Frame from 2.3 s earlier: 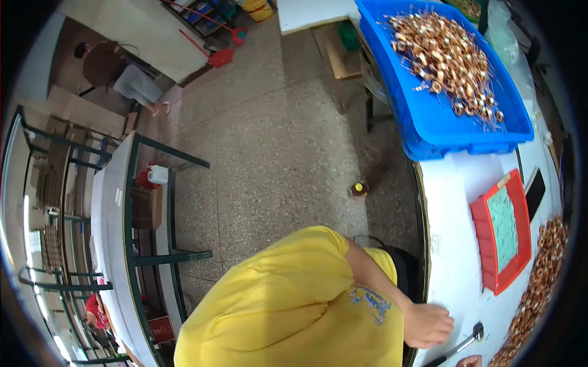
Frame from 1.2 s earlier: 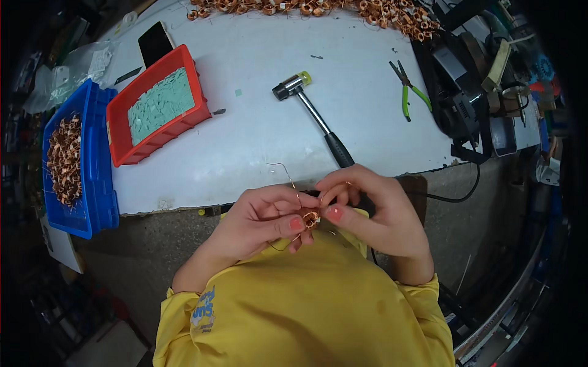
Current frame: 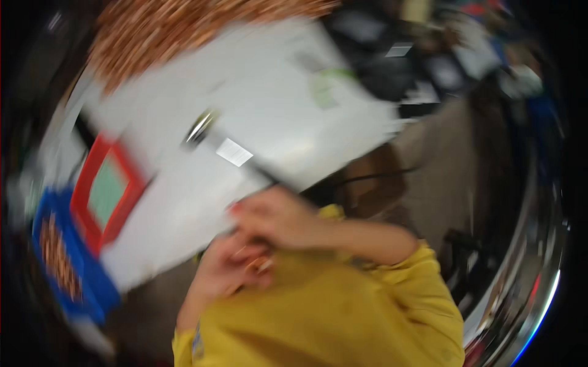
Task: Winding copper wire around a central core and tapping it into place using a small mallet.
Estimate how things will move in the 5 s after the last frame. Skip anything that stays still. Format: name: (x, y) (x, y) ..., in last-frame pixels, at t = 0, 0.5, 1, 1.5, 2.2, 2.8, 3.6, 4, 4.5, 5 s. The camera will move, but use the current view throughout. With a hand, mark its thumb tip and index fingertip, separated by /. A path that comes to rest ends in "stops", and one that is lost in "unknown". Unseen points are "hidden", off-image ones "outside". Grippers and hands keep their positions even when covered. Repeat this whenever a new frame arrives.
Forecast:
copper wire ring coil: (260, 265) (263, 238) (267, 211) (304, 242) (268, 234) (256, 251) (248, 265) (249, 258) (185, 237) (187, 228)
left hand: (258, 271)/(258, 246) (284, 203)/(297, 193) (268, 222)/(265, 195) (301, 255)/(303, 222) (278, 243)/(260, 198) (265, 256)/(235, 248) (256, 265)/(222, 265) (263, 258)/(228, 254) (166, 248)/(172, 199) (183, 236)/(175, 205)
right hand: (239, 214)/(253, 236) (304, 216)/(304, 208) (357, 257)/(354, 257) (345, 276)/(348, 277) (314, 172)/(296, 187) (236, 201)/(272, 234) (250, 197)/(269, 232) (259, 186)/(253, 211) (223, 252)/(209, 254) (228, 250)/(218, 250)

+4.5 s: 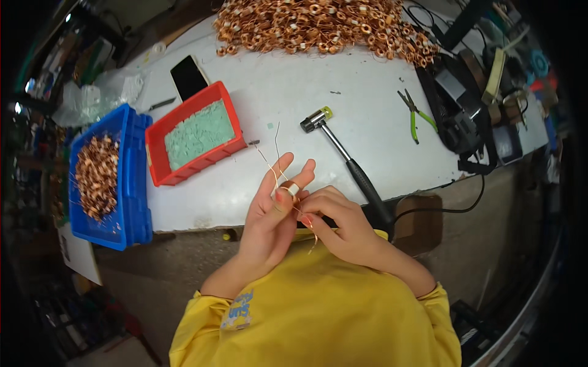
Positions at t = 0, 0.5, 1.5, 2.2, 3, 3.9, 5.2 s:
copper wire ring coil: (289, 190) (284, 187) (341, 204) (251, 202) (312, 185) (347, 209) (355, 204)
small green spacer piece: (270, 126) (270, 126) (270, 126) hidden hidden (355, 216) (356, 212)
left hand: (282, 188)/(289, 157) (284, 190)/(281, 164) (340, 212)/(342, 212) (256, 203)/(268, 204) (312, 188)/(328, 184) (341, 221)/(359, 210) (352, 227)/(358, 201)
right hand: (311, 218)/(301, 214) (310, 221)/(302, 217) (365, 172)/(361, 184) (283, 123)/(282, 121) (358, 207)/(353, 206) (373, 226)/(362, 221) (379, 214)/(373, 199)

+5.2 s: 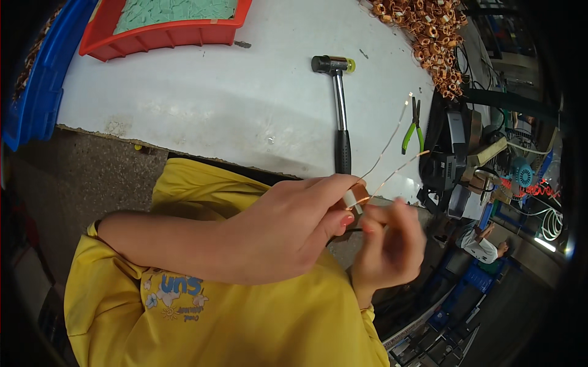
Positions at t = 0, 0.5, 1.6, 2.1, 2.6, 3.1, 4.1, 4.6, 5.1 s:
small mallet with black handle: (342, 130) (346, 124) (327, 189) (329, 186) (317, 181) (317, 177) (320, 179) (300, 136) (370, 105)
copper wire ring coil: (355, 195) (284, 173) (280, 162) (285, 162) (300, 157) (276, 158) hidden hidden hidden
left hand: (337, 221)/(360, 194) (286, 201)/(292, 187) (270, 176)/(275, 171) (280, 174)/(282, 173) (291, 177)/(297, 164) (270, 167)/(278, 163) unknown
right hand: (363, 215)/(380, 203) (340, 138)/(355, 115) (322, 218)/(326, 212) (332, 209)/(342, 209) (329, 197)/(337, 199) (329, 181)/(331, 182) (330, 171)/(331, 171) (330, 97)/(335, 107) (376, 108)/(379, 121)

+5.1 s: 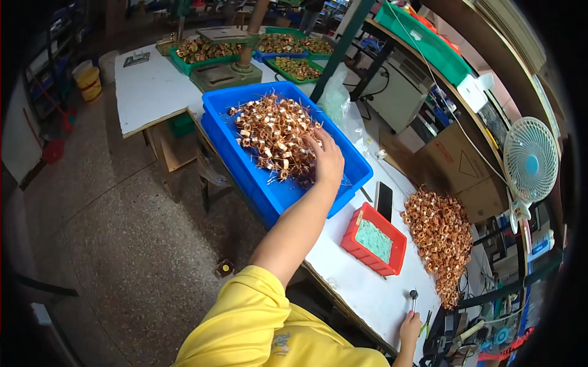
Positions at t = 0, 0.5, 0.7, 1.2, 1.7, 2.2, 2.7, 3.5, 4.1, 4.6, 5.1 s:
small mallet with black handle: (413, 311) (414, 314) (418, 319) (422, 323) stops
copper wire ring coil: hidden hidden hidden hidden hidden hidden (470, 276) (435, 298) (425, 306) (419, 313) (431, 302)
left hand: (328, 152)/(319, 140) (289, 153)/(285, 142) (285, 134)/(277, 126) (280, 134)/(270, 124) (303, 134)/(295, 125) (342, 154)/(335, 146) (433, 274)/(436, 271) (434, 298)/(437, 293) (418, 315)/(422, 309) (415, 317)/(418, 311) (430, 302)/(433, 298)
right hand: (411, 314)/(410, 321) (401, 316)/(399, 320) (403, 316)/(405, 318) (414, 315)/(417, 314) (454, 274)/(453, 274) (450, 272)/(451, 273) (469, 276)/(473, 277) (445, 299)/(455, 287) (431, 310)/(432, 315) (474, 283)/(471, 276) (444, 300)/(440, 300)

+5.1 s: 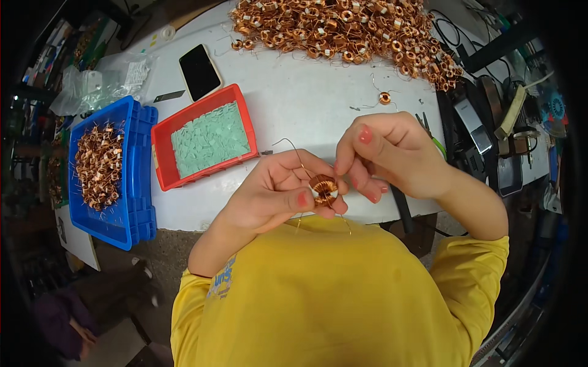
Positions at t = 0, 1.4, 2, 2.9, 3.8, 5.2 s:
copper wire ring coil: (322, 189) (221, 145) (239, 144) (281, 152) (291, 171) (224, 137)
left hand: (307, 199)/(328, 168) (210, 166)/(217, 116) (228, 158)/(233, 123) (282, 162)/(263, 120) (298, 185)/(269, 153) (217, 138)/(234, 125)
right hand: (353, 169)/(338, 175) (298, 170)/(282, 146) (302, 196)/(281, 192) (327, 96)/(314, 120) (312, 122)/(311, 159) (260, 152)/(251, 159)

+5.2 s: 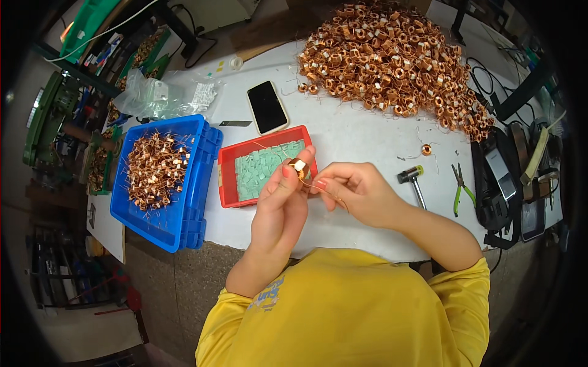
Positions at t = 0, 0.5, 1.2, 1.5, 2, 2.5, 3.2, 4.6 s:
copper wire ring coil: (298, 169) (306, 173) (348, 173) (351, 173) (313, 200) (259, 194) (312, 218) (363, 204)
left hand: (294, 169)/(306, 161) (306, 173)/(296, 164) (348, 176)/(341, 157) (352, 182)/(353, 175) (316, 209)/(323, 205) (262, 199)/(268, 189) (312, 224)/(323, 216) (359, 221)/(371, 208)
right hand: (326, 186)/(317, 190) (332, 194)/(326, 198) (356, 151)/(352, 161) (355, 149)/(359, 166) (388, 91)/(389, 99) (306, 176)/(300, 165) (324, 148)/(316, 141) (382, 211)/(369, 207)

